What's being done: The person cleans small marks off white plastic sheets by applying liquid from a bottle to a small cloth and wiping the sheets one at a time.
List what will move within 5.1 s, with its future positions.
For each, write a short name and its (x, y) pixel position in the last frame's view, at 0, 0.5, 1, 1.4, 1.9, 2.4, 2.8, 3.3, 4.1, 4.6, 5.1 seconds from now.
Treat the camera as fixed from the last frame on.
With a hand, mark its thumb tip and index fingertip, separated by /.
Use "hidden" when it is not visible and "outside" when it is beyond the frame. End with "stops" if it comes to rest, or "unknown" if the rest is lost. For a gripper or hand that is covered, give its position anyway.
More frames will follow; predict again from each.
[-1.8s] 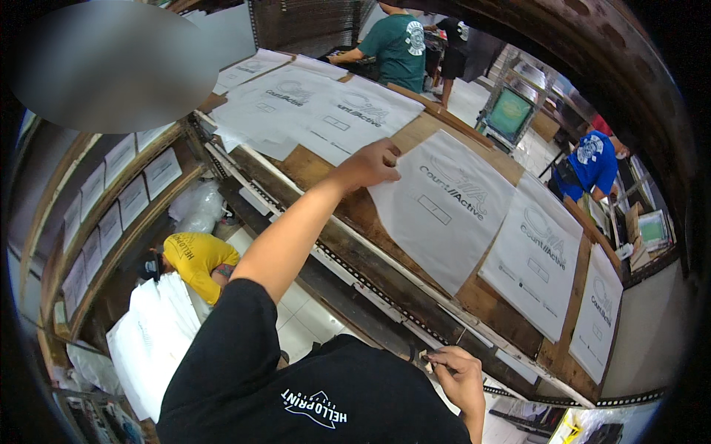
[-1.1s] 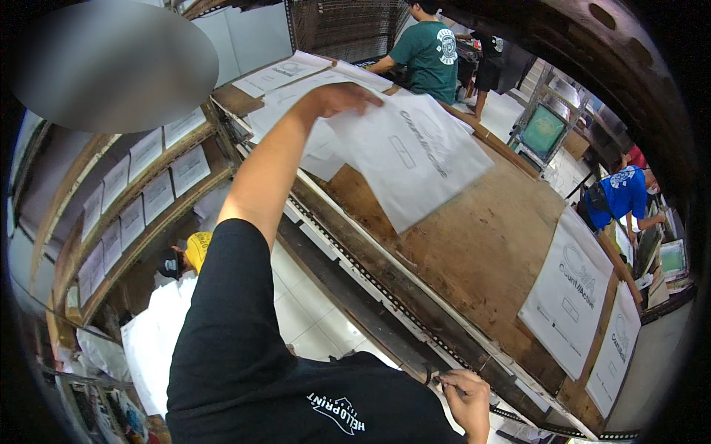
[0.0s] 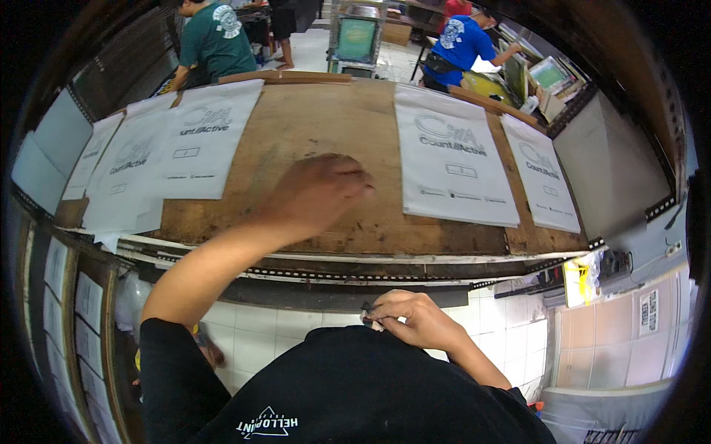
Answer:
white printed plastic sheet: (455, 158) (455, 158) (457, 159) (449, 141) (343, 169) (317, 164) stops
small stained cloth: (371, 317) (432, 323) (446, 326) (436, 329) (418, 324) (407, 321) (414, 319) (411, 320) (415, 318) (436, 301) (421, 303)
left hand: (365, 196)/(362, 185) (414, 211)/(406, 196) (413, 192)/(402, 189) (380, 142)/(367, 148) (264, 189)/(263, 174) (237, 195)/(239, 176) (270, 244)/(257, 222) (315, 277)/(284, 228) (362, 290)/(338, 230) stops
right hand: (383, 321)/(370, 315) (445, 328)/(436, 322) (456, 329)/(446, 324) (450, 331)/(440, 329) (430, 326)/(419, 323) (425, 320)/(413, 318) (433, 314)/(423, 312) (429, 316)/(417, 314) (433, 318)/(419, 315) (444, 297)/(439, 298) (427, 300)/(421, 297)

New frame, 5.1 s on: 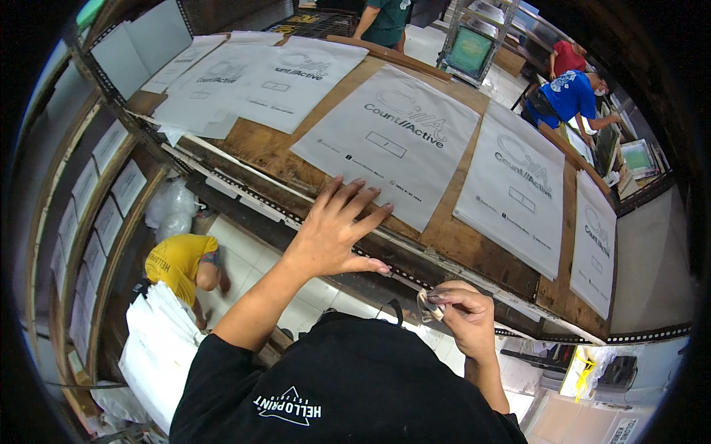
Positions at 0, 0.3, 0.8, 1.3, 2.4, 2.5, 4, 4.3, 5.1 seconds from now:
small stained cloth: (431, 306) (434, 303) (472, 247) (410, 248) (353, 316) (353, 313) (327, 318) (325, 321) (307, 337)
white plastic bottle: hidden hidden hidden hidden (231, 397) (229, 395) (304, 351) (294, 354) (295, 358)
left hand: (384, 271)/(388, 207) (383, 273)/(390, 209) (383, 276)/(396, 212) (347, 301)/(332, 280) (239, 393)/(227, 406) (239, 393)/(225, 405) (319, 364)/(273, 335) (307, 364)/(269, 330) (308, 370)/(273, 361)
right hand: (437, 306)/(434, 301) (441, 305)/(440, 297) (483, 247)/(480, 224) (416, 253)/(415, 237) (356, 310)/(345, 303) (356, 308)/(345, 301) (337, 315)/(327, 308) (325, 317)/(317, 314) (317, 330)/(304, 331)

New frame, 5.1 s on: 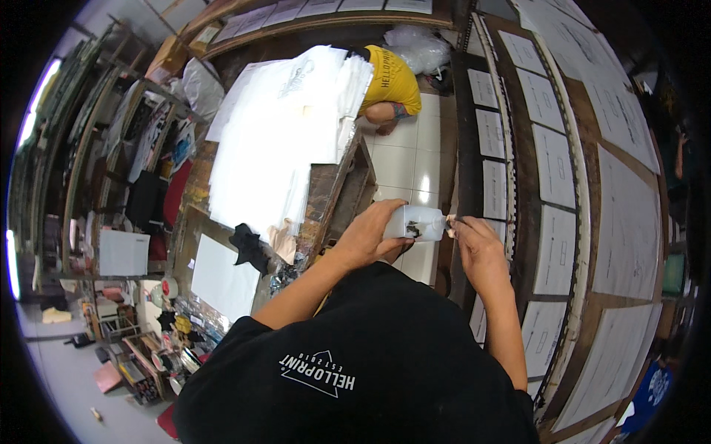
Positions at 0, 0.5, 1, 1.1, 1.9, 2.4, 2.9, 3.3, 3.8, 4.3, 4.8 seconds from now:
small stained cloth: (451, 226) (473, 262) (525, 321) (561, 349) (600, 269) (603, 165) (605, 272) (605, 226) (609, 168) (600, 277) (602, 180)
white plastic bottle: (416, 223) (324, 180) (320, 173) stops
left hand: (407, 241)/(403, 201) (330, 186)/(304, 177) (321, 177)/(272, 168) (365, 193)/(325, 156) (550, 330)/(587, 292) (550, 327)/(585, 295) (554, 321)/(586, 286) stops
right hand: (462, 235)/(457, 221) (478, 260)/(476, 249) (531, 328)/(535, 311) (566, 354)/(572, 339) (600, 285)/(602, 270) (607, 172)/(604, 167) (605, 289)/(606, 274) (605, 238)/(605, 226) (613, 175)/(611, 171) (600, 290)/(602, 278) (605, 191)/(602, 185)

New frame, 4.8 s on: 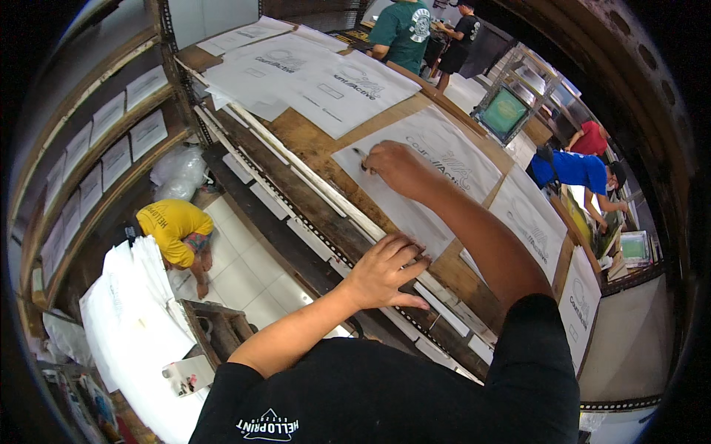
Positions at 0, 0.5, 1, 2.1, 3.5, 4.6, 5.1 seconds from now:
small stained cloth: (368, 166) (395, 162) (439, 235) (424, 218) (436, 246) (355, 148) (405, 210)
right hand: (378, 171)/(371, 169) (404, 162)/(398, 158) (445, 232)/(439, 224) (428, 224)/(425, 215) (445, 255)/(442, 243) (359, 152)/(356, 145) (416, 216)/(410, 207)

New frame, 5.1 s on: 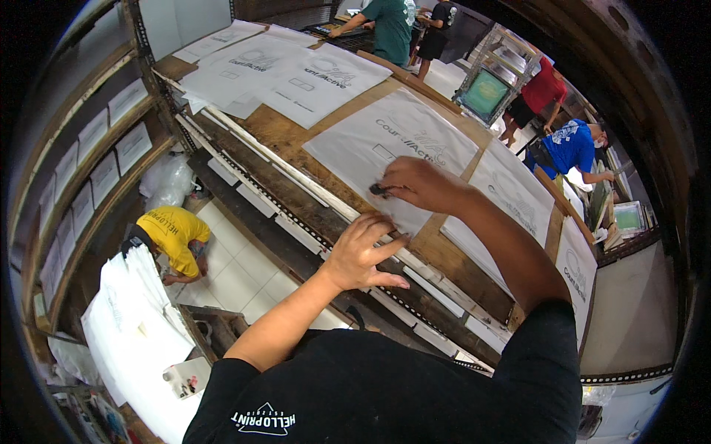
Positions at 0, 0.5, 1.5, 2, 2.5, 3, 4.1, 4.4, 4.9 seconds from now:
small stained cloth: (379, 191) (412, 208) (369, 185) (383, 185) (325, 145) (390, 211) (400, 193) (422, 218) (330, 141)
left hand: (406, 285)/(403, 242) (405, 288)/(400, 241) (405, 290)/(403, 244) (351, 219)/(318, 174) (343, 211)/(310, 162) (343, 209)/(311, 161) (341, 208)/(312, 162) (340, 208)/(309, 162) (341, 209)/(304, 159)
right hand: (391, 196)/(383, 187) (423, 218)/(417, 208) (381, 188)/(374, 182) (392, 189)/(388, 183) (329, 148)/(324, 143) (405, 217)/(399, 209) (411, 197)/(408, 191) (429, 222)/(427, 218) (337, 149)/(334, 140)

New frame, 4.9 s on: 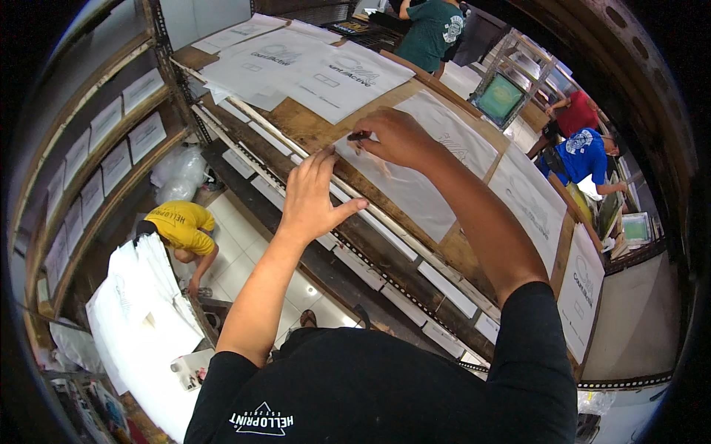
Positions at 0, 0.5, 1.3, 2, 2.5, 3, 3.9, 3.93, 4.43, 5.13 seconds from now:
small stained cloth: (358, 138) (394, 192) (426, 197) (352, 135) (399, 199) (442, 214) (347, 146) (345, 154) (434, 216) (473, 314)
left hand: (367, 205)/(332, 153) (367, 204)/(333, 154) (365, 219)/(353, 170) (365, 222)/(358, 174) (366, 220)/(344, 161) (366, 218)/(348, 165) (369, 220)/(349, 164) (368, 219)/(347, 163) (365, 213)/(344, 160) (331, 150)/(321, 133)
right hand: (365, 145)/(362, 137) (408, 191)/(397, 189) (435, 201)/(427, 196) (357, 139)/(351, 135) (413, 200)/(405, 199) (454, 220)/(444, 214) (358, 149)/(351, 144) (358, 153)/(351, 148) (443, 218)/(437, 215) (485, 315)/(482, 301)

